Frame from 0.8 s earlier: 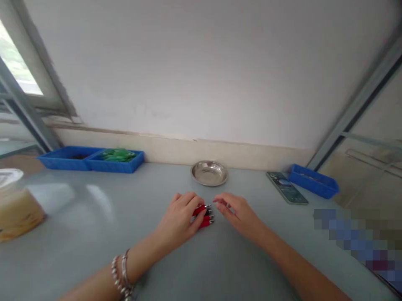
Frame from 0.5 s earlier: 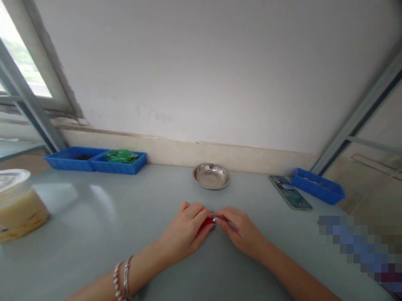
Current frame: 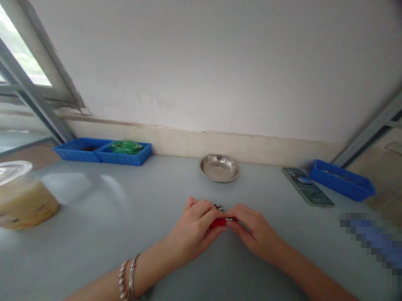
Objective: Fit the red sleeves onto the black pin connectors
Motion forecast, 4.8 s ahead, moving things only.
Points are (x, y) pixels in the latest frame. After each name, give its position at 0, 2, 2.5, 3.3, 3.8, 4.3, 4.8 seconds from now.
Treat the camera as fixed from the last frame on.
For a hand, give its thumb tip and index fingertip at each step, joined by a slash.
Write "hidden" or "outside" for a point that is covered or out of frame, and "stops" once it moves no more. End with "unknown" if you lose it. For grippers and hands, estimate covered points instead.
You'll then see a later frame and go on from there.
red pen: (218, 222) (221, 219) (227, 225) (222, 219) (225, 228) (226, 231) (225, 223)
silver pen tip: (229, 219) (235, 221) (240, 227) (236, 215) stops
left hand: (225, 229)/(224, 221) (221, 228)/(222, 222) (223, 231)/(223, 225) (223, 225)/(222, 225) (225, 234)/(223, 232) (228, 239)/(226, 238) (225, 228)/(226, 227)

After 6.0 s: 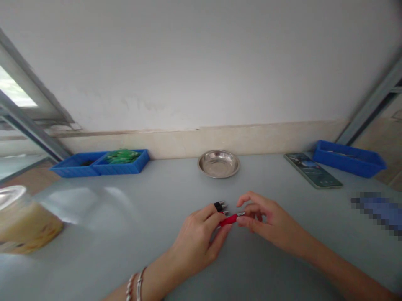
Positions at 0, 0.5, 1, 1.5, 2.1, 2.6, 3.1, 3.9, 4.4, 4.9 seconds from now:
red pen: (227, 221) (230, 226) (227, 221) (226, 220) (224, 216) (224, 232) (218, 239) (218, 238) (219, 232) (220, 234)
left hand: (228, 226)/(231, 226) (230, 232)/(232, 231) (227, 226)/(232, 219) (226, 223)/(227, 222) (224, 218)/(229, 218) (225, 232)/(224, 232) (217, 243)/(219, 237) (222, 238)/(220, 238) (225, 234)/(222, 230) (219, 220)/(216, 224)
right hand: (236, 219)/(238, 213) (237, 217)/(235, 216) (240, 219)/(235, 218) (237, 215)/(236, 219) (241, 210)/(239, 213) (253, 200)/(254, 202) (254, 200)/(254, 202) (246, 204)/(245, 202) (239, 214)/(234, 210) (234, 230)/(232, 222)

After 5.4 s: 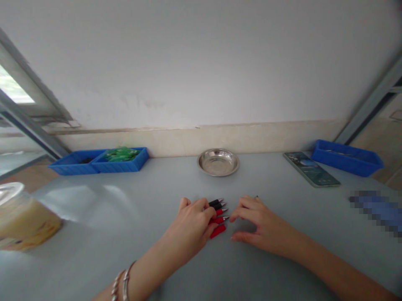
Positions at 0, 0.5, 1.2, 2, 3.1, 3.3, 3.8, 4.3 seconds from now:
red pen: (217, 220) (218, 212) (224, 212) (226, 215) stops
left hand: (216, 221)/(215, 222) (212, 214)/(214, 215) (219, 215)/(223, 215) (222, 217)/(228, 216) stops
right hand: (231, 238)/(229, 225) (232, 244)/(229, 230) (228, 232)/(240, 231) (234, 214)/(239, 220) (232, 216)/(235, 218) (234, 215)/(235, 217) (234, 219)/(237, 222) (233, 215)/(235, 217)

